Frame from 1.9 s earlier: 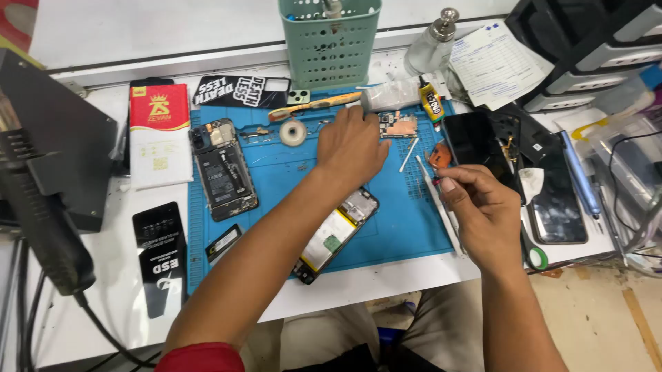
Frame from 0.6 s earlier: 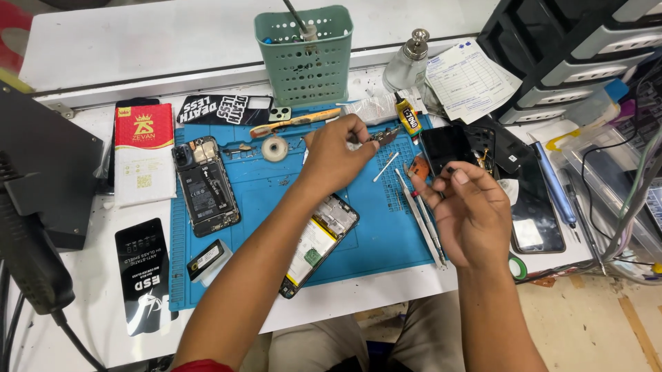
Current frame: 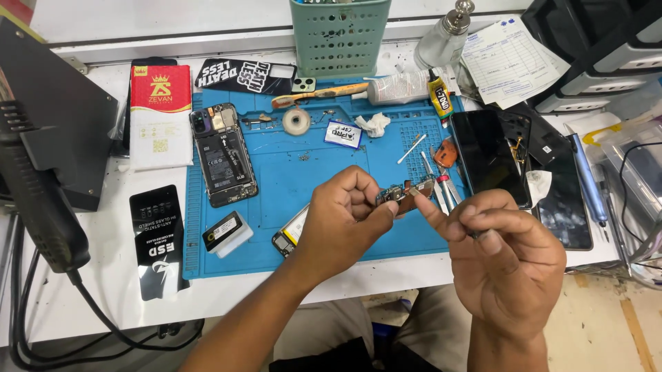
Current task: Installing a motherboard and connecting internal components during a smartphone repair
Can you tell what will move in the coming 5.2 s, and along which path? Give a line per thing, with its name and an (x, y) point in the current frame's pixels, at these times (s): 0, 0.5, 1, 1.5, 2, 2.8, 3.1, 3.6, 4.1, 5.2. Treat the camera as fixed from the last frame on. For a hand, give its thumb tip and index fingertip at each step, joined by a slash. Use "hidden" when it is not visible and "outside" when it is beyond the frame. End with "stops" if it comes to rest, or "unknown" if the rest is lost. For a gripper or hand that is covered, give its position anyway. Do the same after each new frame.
phone motherboard with copper shield: (404, 196) (389, 201) (382, 202) (385, 204) (380, 205) (405, 201) (416, 201) (417, 202) (422, 200) (416, 201)
tiny black camera module: (478, 234) (428, 232) (426, 225) (432, 221) (418, 225) (460, 194) (477, 200) (476, 202) (482, 207) (478, 199)
left hand: (393, 204)/(374, 207) (384, 213)/(381, 205) (376, 210)/(377, 193) (389, 218)/(383, 192) (379, 217)/(364, 194) (405, 211)/(402, 188) (414, 209)/(408, 184) (418, 212)/(416, 191) (420, 210)/(413, 187) (414, 214)/(414, 190)
right hand: (486, 237)/(474, 228) (441, 234)/(430, 224) (437, 227)/(425, 219) (441, 223)/(428, 214) (429, 226)/(416, 218) (466, 199)/(456, 196) (485, 205)/(475, 199) (485, 207)/(473, 200) (490, 212)/(479, 205) (486, 203)/(477, 196)

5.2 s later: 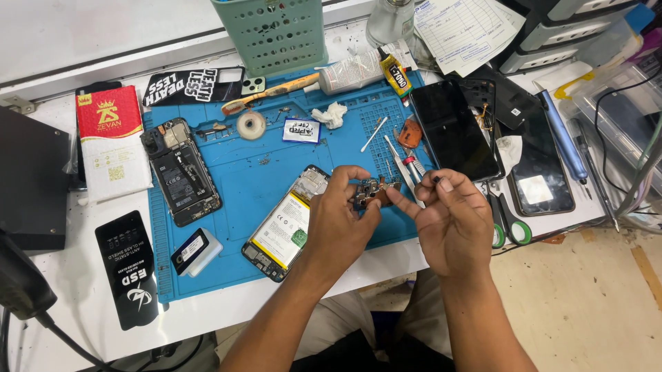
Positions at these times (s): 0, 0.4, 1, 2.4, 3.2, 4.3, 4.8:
phone motherboard with copper shield: (374, 192) (376, 195) (383, 197) (395, 235) (386, 167) (384, 159) (371, 195)
tiny black camera module: (437, 181) (427, 194) (445, 190) hidden (394, 161) (396, 163) (385, 188)
left hand: (374, 205)/(370, 181) (378, 207)/(377, 183) (382, 211)/(381, 184) (394, 237)/(412, 193) (380, 167)/(398, 138) (377, 162)/(389, 130) (373, 208)/(364, 192)
right hand: (445, 184)/(436, 177) (436, 194)/(425, 190) (453, 195)/(443, 186) (415, 288)/(401, 288) (402, 156)/(393, 159) (400, 158)/(390, 160) (399, 180)/(393, 174)

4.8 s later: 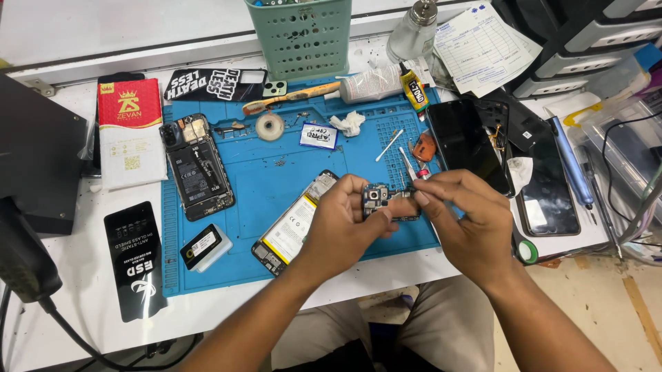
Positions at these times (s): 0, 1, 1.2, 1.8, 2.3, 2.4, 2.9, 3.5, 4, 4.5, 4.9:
phone motherboard with copper shield: (389, 203) (373, 226) (374, 228) (374, 232) (372, 231) (372, 231) (372, 239) (377, 246) (394, 245) (405, 241) (407, 240)
tiny black camera module: (405, 196) (383, 242) (388, 249) (385, 255) (386, 251) (385, 252) (388, 246) (392, 238) (407, 240) (412, 242) (415, 242)
left hand: (390, 216)/(381, 200) (372, 240)/(380, 228) (376, 247)/(386, 230) (374, 253)/(385, 239) (375, 253)/(384, 239) (375, 254)/(383, 239) (370, 254)/(357, 207) (389, 251)/(385, 222) (398, 258)/(393, 221) (404, 262)/(392, 226) (407, 261)/(394, 227)
right hand: (419, 190)/(414, 184) (399, 249)/(393, 241) (401, 257)/(396, 249) (393, 264)/(389, 253) (393, 254)/(389, 250) (391, 256)/(388, 256) (400, 243)/(398, 241) (400, 239)/(397, 233) (413, 239)/(415, 234) (418, 243)/(419, 240) (420, 244)/(421, 240)

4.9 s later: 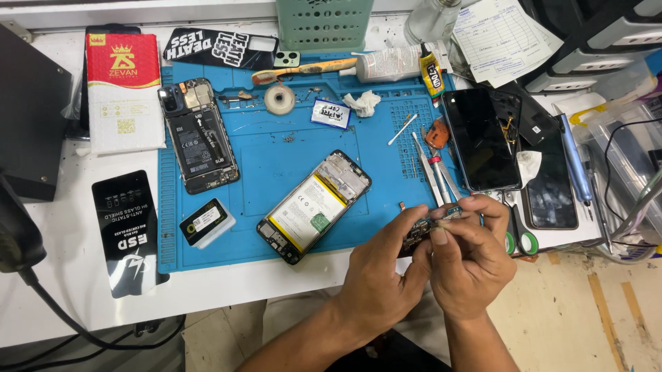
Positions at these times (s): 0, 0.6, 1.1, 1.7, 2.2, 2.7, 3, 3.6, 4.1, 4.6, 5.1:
phone motherboard with copper shield: (428, 224) (433, 232) (446, 233) (453, 234) (457, 238) (442, 230) (427, 239) (415, 244) (413, 249) (413, 247) (403, 242)
left hand: (429, 245)/(419, 209) (428, 254)/(423, 216) (432, 256)/(433, 225) (433, 256)/(440, 227) (443, 261)/(445, 228) (430, 246)/(440, 219) (415, 238)/(420, 214) (404, 233)/(412, 218) (402, 234)/(410, 231) (404, 234)/(410, 229) (389, 229)/(395, 231)
right hand: (439, 229)/(440, 225) (442, 234)/(444, 235) (446, 240)/(454, 244) (447, 242)/(483, 227) (452, 244)/(487, 234) (439, 238)/(469, 232) (415, 236)/(438, 219) (405, 233)/(424, 215) (406, 240)/(424, 219) (408, 240)/(422, 218) (404, 234)/(418, 211)

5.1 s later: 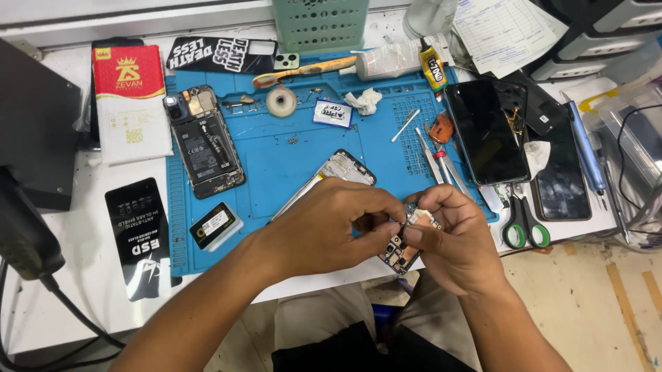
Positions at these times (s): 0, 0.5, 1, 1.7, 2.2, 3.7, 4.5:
phone motherboard with copper shield: (410, 240) (391, 226) (389, 226) (395, 222) (397, 213) (404, 217) (411, 220)
left hand: (394, 227)/(400, 229) (369, 215)/(375, 226) (364, 218)/(374, 225) (367, 214)/(374, 226) (377, 216)/(366, 232) (388, 221)/(390, 226) (392, 219)/(388, 232)
right hand: (411, 231)/(424, 208) (399, 216)/(417, 194) (399, 218)/(421, 198) (399, 219)/(420, 200) (399, 224)/(419, 202) (403, 227)/(425, 220) (407, 227)/(434, 227)

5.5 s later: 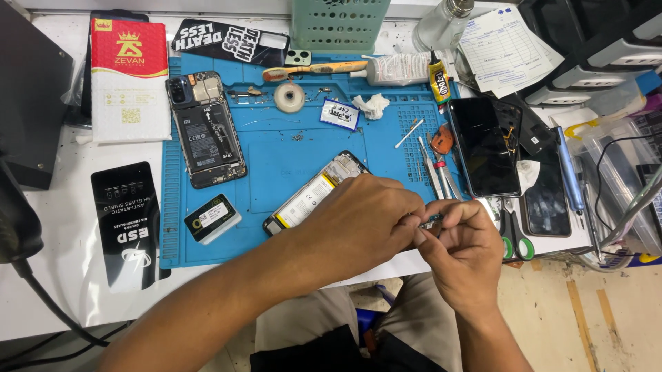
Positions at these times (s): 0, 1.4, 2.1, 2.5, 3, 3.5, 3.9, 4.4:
phone motherboard with copper shield: (429, 222) (438, 194) (467, 202) (534, 226) (530, 229) (528, 238) (522, 235) (505, 236)
opened phone with white and yellow battery: (314, 194) (334, 206) (340, 199) (398, 267) (408, 285) (387, 293) (372, 300) (321, 273)
left hand: (413, 217)/(406, 234) (341, 180)/(317, 180) (351, 229)/(322, 188) (411, 306)/(369, 247) (419, 318)/(375, 258) (400, 286)/(366, 274) (346, 289)/(343, 264) (274, 263)/(353, 276)
right hand: (420, 232)/(447, 230) (462, 204)/(469, 193) (491, 217)/(498, 210) (557, 245)/(564, 239) (555, 246)/(559, 240) (555, 255)/(555, 250) (546, 254)/(547, 249) (522, 252)/(526, 244)

